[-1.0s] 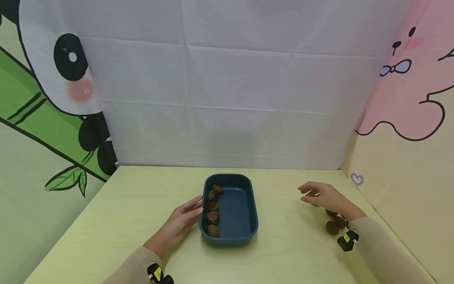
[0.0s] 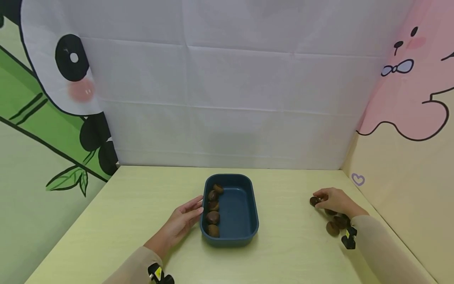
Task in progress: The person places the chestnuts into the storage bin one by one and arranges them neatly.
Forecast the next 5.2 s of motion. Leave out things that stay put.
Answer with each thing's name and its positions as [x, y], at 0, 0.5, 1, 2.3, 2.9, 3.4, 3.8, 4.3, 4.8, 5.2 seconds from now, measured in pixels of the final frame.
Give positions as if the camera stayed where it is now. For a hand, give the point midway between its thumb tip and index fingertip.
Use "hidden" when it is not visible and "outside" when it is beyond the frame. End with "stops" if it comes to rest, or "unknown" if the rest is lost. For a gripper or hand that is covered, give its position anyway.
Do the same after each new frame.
small dark brown chestnut: [315, 201] [315, 201] [308, 197] [251, 181] [232, 188] stops
right hand: [307, 200] [306, 200] [300, 196] [243, 181] [224, 188] [222, 189] [224, 187] [223, 187] [228, 182] [250, 183]

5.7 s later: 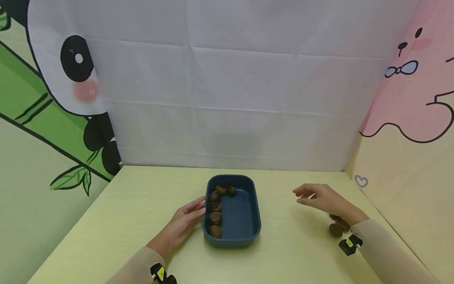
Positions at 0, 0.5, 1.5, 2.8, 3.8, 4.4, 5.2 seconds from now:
brown chestnut: [336, 230] [336, 230] [332, 232] [276, 192] [230, 189] [227, 196] [227, 198]
right hand: [288, 197] [320, 217] [324, 231] [270, 193] [222, 189] [220, 196] [221, 196]

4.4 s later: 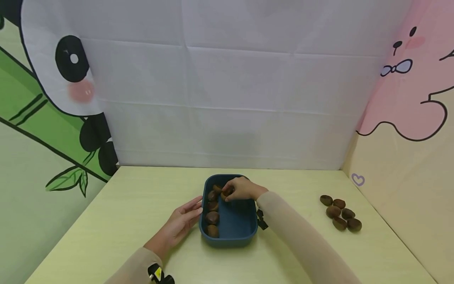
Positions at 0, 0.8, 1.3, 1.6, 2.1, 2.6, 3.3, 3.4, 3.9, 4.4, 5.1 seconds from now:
brown chestnut: [340, 224] [340, 224] [340, 224] [340, 224] [340, 224] [340, 224] [340, 224] [340, 224] [338, 223] [338, 223] [301, 203]
right hand: [218, 196] [218, 196] [222, 189] [230, 184] [261, 183] [297, 193] [331, 218] [331, 219] [329, 220] [328, 220] [293, 201]

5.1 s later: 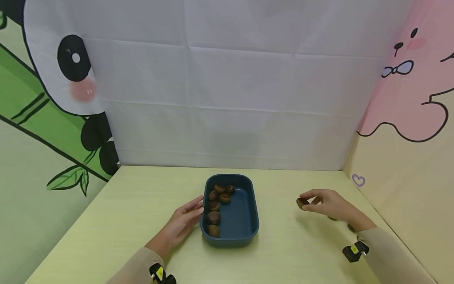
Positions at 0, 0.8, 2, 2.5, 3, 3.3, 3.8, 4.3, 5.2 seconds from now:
brown chestnut: [302, 204] [246, 195] [225, 206] stops
right hand: [294, 201] [238, 196] [218, 206] [218, 205] [235, 195] [255, 191] [297, 196] [324, 209] [320, 210]

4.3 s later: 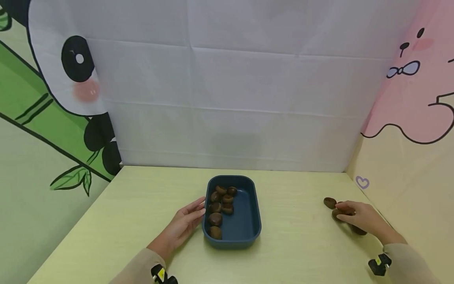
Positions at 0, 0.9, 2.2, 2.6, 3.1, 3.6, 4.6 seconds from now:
large round brown chestnut: [338, 215] [334, 214] [260, 197] [236, 208] [229, 218] stops
right hand: [328, 211] [324, 212] [251, 197] [228, 209] [221, 218] [223, 218] [252, 196]

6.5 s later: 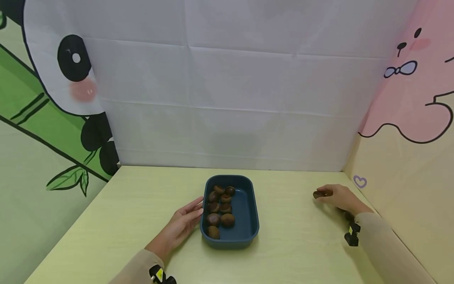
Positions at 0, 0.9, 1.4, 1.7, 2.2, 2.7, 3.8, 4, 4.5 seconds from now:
dark brown chestnut: [319, 195] [274, 194] [242, 214] [230, 227] [227, 233] stops
right hand: [309, 194] [265, 194] [233, 216] [223, 228] [220, 234] [219, 233] [276, 203] [296, 203] [336, 214]

